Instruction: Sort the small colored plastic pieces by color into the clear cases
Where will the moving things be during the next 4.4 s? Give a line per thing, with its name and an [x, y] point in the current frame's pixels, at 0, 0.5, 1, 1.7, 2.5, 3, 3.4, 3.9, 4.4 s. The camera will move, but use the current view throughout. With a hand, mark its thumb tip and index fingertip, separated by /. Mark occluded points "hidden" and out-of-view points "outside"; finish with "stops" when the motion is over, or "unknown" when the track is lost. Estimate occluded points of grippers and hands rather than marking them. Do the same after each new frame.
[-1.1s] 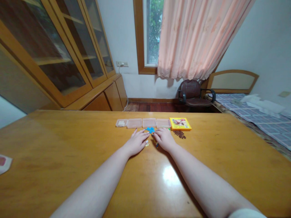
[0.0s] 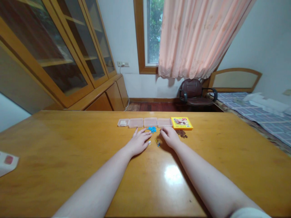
left hand: [150, 142]/[154, 136] [150, 144]/[155, 142] [144, 138]/[148, 137] [142, 137]/[145, 137] [147, 141]/[152, 141] [150, 149]/[158, 147] [150, 143]/[153, 137] [145, 137]/[148, 135] [148, 139]/[151, 134]
right hand: [161, 131]/[160, 135] [158, 137]/[161, 144] [158, 133]/[162, 141] [157, 136]/[161, 143] [158, 132]/[160, 138] [160, 131]/[158, 134] [157, 135]/[158, 141] [155, 136]/[155, 138] [156, 135]/[155, 135]

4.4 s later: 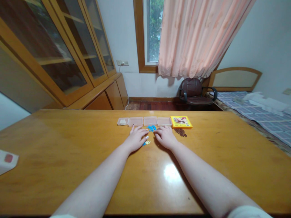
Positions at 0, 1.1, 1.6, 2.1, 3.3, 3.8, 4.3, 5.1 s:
left hand: [148, 138]/[150, 133] [139, 140]/[140, 143] [140, 144]/[144, 146] [139, 143]/[145, 144] [138, 143]/[143, 144] [139, 144]/[145, 144] [140, 144]/[147, 140] [142, 138]/[145, 135]
right hand: [156, 134]/[154, 134] [156, 135]/[154, 130] [154, 143]/[149, 144] [153, 143]/[150, 143] [154, 142]/[149, 142] [152, 144]/[147, 141] [157, 135]/[153, 132] [153, 139]/[151, 132]

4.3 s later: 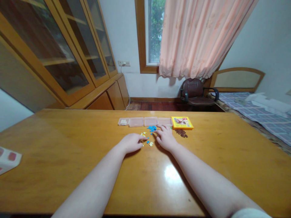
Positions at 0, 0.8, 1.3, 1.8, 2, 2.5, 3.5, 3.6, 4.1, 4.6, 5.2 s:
small blue plastic piece: [148, 142] [148, 142] [148, 142] [149, 142] [149, 140] [147, 136] hidden hidden hidden hidden hidden
left hand: [141, 144]/[148, 140] [142, 138]/[145, 135] [146, 140]/[151, 141] [144, 142]/[148, 145] [144, 141]/[149, 142] [143, 137]/[146, 137] [143, 137]/[147, 136] [144, 139]/[149, 139] [147, 139]/[151, 133] [150, 140]/[153, 135] [147, 138]/[149, 132]
right hand: [157, 136]/[154, 133] [154, 139]/[151, 133] [157, 135]/[155, 136] [156, 140]/[152, 141] [155, 143]/[151, 144] [154, 140]/[150, 139] [152, 140]/[149, 135] [154, 137]/[152, 135] [156, 135]/[154, 133] [158, 134]/[155, 130] [158, 134]/[155, 131]

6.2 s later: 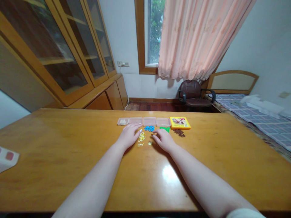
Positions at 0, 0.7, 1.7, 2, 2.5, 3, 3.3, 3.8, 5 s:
bunch of small yellow and white plastic pieces: [142, 137] [134, 136] [141, 133] [135, 137] stops
left hand: [140, 131]/[143, 126] [137, 134]/[138, 128] [145, 137]/[145, 129] [136, 133]/[138, 126] [128, 137]/[135, 133] [129, 138]/[136, 135] [128, 135]/[134, 131] [129, 136]/[136, 133] [131, 136]/[136, 135]
right hand: [153, 136]/[152, 134] [133, 141]/[129, 135] [144, 125]/[144, 129] [144, 131]/[143, 135] [142, 135]/[139, 133] stops

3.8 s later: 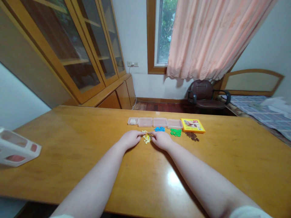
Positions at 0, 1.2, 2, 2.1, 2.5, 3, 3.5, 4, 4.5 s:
left hand: [140, 137]/[146, 134] [141, 136]/[146, 136] [145, 141]/[153, 138] [144, 141]/[152, 138] [140, 136]/[144, 135] [142, 139]/[148, 136] [139, 136]/[144, 136] stops
right hand: [153, 137]/[149, 134] [152, 137]/[148, 135] [156, 135]/[151, 134] [156, 135]/[152, 135] [158, 133]/[156, 135] [157, 136]/[154, 138] [157, 136]/[154, 139] [154, 137]/[148, 134] [154, 137]/[148, 136]

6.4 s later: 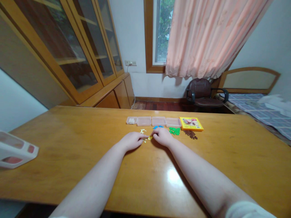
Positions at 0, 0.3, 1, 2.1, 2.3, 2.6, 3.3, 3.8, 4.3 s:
right hand: [155, 135]/[151, 136] [153, 137]/[148, 138] [153, 137]/[148, 138] [153, 139]/[149, 142] [155, 135]/[152, 138] [155, 136]/[150, 137] [155, 136]/[152, 138] [155, 131]/[154, 133] [153, 135]/[152, 137]

